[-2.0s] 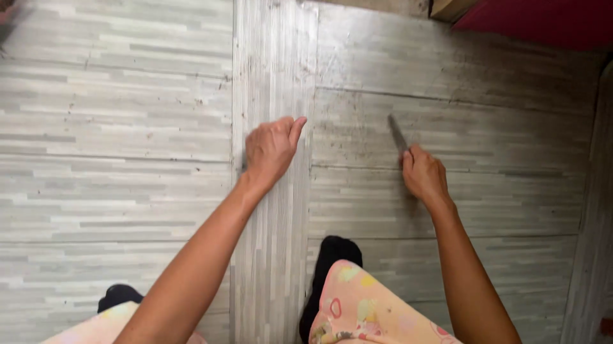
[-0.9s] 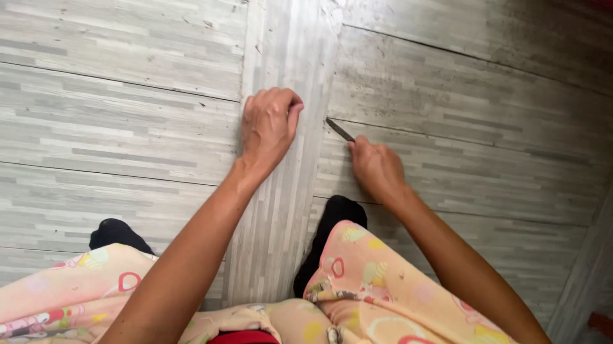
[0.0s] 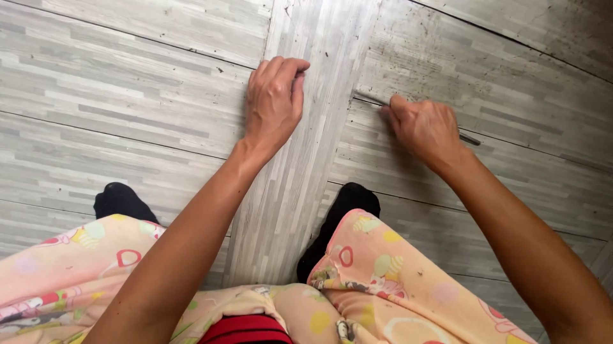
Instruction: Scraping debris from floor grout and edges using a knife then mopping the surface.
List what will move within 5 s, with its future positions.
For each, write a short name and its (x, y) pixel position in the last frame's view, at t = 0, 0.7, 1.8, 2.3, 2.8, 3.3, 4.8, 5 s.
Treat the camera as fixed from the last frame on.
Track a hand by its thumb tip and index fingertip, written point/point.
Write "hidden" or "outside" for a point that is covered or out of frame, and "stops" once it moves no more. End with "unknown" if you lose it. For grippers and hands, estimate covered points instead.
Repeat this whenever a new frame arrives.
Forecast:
metal table knife: (414, 116) (361, 45) (333, 13) (341, 21) outside outside outside (312, 1)
left hand: (301, 79)/(306, 69) (155, 65)/(130, 41) (172, 47)/(126, 27) (173, 49)/(128, 29) (169, 47)/(124, 27) (172, 43)/(127, 23) (170, 39)/(124, 22) (169, 38)/(122, 22)
right hand: (384, 112)/(401, 120) (340, 45)/(349, 47) (319, 5)/(342, 35) (330, 10)/(347, 26) outside outside/(328, 3) outside/(322, 23) outside/(316, 16)

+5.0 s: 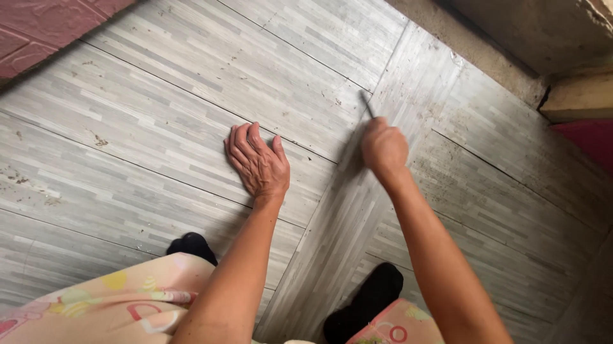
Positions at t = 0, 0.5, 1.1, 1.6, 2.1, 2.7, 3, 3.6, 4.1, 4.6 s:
metal table knife: (376, 123) (341, 130) (358, 118) (317, 152) (305, 140) (322, 42) (299, 45) (255, 14) (261, 17) (233, 61)
left hand: (277, 134)/(251, 121) (278, 136)/(254, 123) (278, 138)/(253, 124) (272, 139)/(251, 124) (270, 138)/(248, 126) (212, 99)/(189, 88) (209, 98)/(186, 86) (204, 98)/(182, 86) (209, 99)/(186, 88) (29, 12)/outside
right hand: (372, 121)/(375, 131) (335, 127)/(342, 136) (347, 110)/(356, 120) (297, 146)/(310, 148) (305, 124)/(315, 122) (312, 49)/(316, 68) (287, 64)/(300, 77) (244, 22)/(248, 8) (237, 14)/(249, 18) (229, 59)/(240, 62)

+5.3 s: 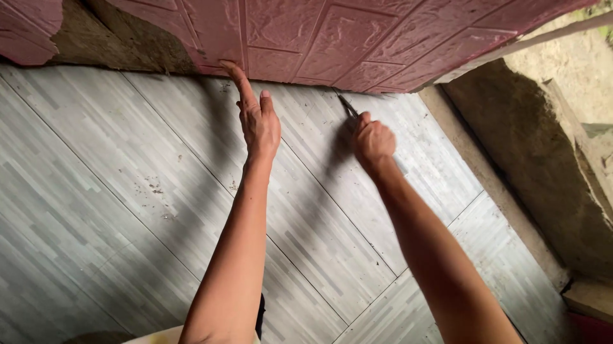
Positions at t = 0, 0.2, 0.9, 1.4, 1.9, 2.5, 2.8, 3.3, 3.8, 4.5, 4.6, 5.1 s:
metal table knife: (364, 125) (326, 165) (429, 155) (428, 140) (373, 146) (277, 196) (272, 208) (272, 212) (277, 187) (240, 199) (243, 154) (231, 210)
left hand: (267, 83)/(231, 62) (266, 85)/(226, 63) (314, 153)/(277, 138) (328, 162)/(300, 144) (333, 161)/(306, 145) (195, 239)/(129, 259) (218, 243)/(142, 262) (209, 264)/(115, 262) (210, 268)/(115, 267) (210, 273)/(115, 269) (212, 274)/(120, 269) (205, 274)/(118, 265)
right hand: (354, 124)/(360, 131) (332, 157)/(336, 160) (418, 148)/(423, 158) (428, 135)/(423, 145) (370, 149)/(372, 157) (267, 194)/(277, 197) (263, 202)/(272, 206) (281, 168)/(296, 178) (284, 172)/(292, 181) (230, 182)/(249, 190) (235, 152)/(251, 168) (219, 194)/(232, 189)

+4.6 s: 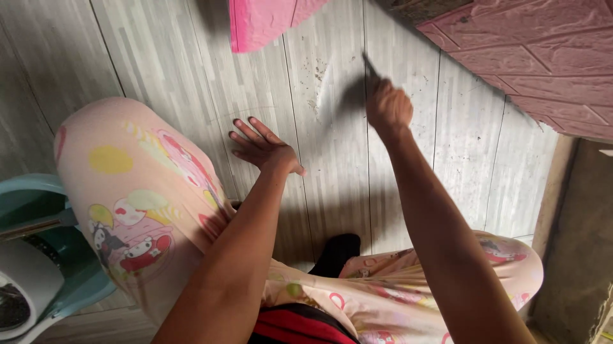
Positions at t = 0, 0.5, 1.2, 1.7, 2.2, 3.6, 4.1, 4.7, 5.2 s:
metal table knife: (380, 84) (334, 124) (358, 122) (368, 120) (363, 75) (348, 33) (359, 43) (358, 53) (353, 88)
right hand: (376, 78)/(376, 100) (335, 105)/(346, 107) (335, 116)/(344, 109) (357, 117)/(364, 120) (347, 71)/(357, 67) (321, 34)/(346, 36) (329, 54)/(354, 47) (330, 57)/(356, 51) (328, 92)/(354, 83)

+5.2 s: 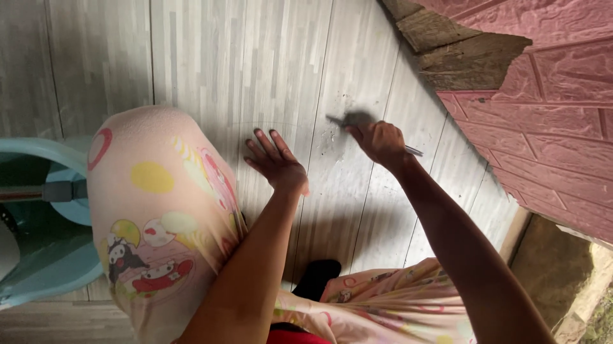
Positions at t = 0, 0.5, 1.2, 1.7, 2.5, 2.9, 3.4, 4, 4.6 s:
metal table knife: (374, 135) (387, 119) (384, 136) (371, 153) (337, 193) (327, 184) (353, 213) outside outside
left hand: (307, 190)/(268, 132) (308, 189)/(269, 131) (310, 190)/(269, 132) (311, 192)/(270, 133) (294, 116)/(289, 87) (298, 113)/(300, 95) (307, 113)/(310, 104) outside/(522, 325) (488, 339)/(490, 320)
right hand: (350, 132)/(375, 130) (363, 116)/(384, 119) (362, 120)/(383, 130) (361, 154)/(367, 151) (338, 187)/(345, 207) (325, 187)/(327, 192) (350, 197)/(345, 218) outside/(542, 333) outside

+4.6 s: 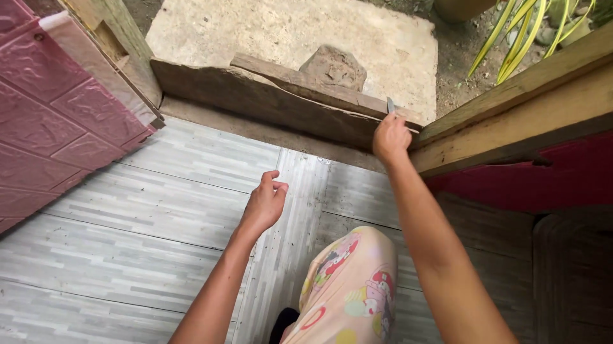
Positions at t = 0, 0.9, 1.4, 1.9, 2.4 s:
metal table knife: (392, 121) (389, 128) (410, 125) (267, 181) (181, 191)
left hand: (284, 185)/(275, 173) (330, 140)/(342, 113) (332, 140)/(337, 112) (239, 171)/(225, 155) (109, 327)/(96, 325)
right hand: (388, 118)/(390, 122) (389, 129)/(389, 124) (411, 128)/(409, 112) (276, 186)/(272, 178) (183, 192)/(187, 193)

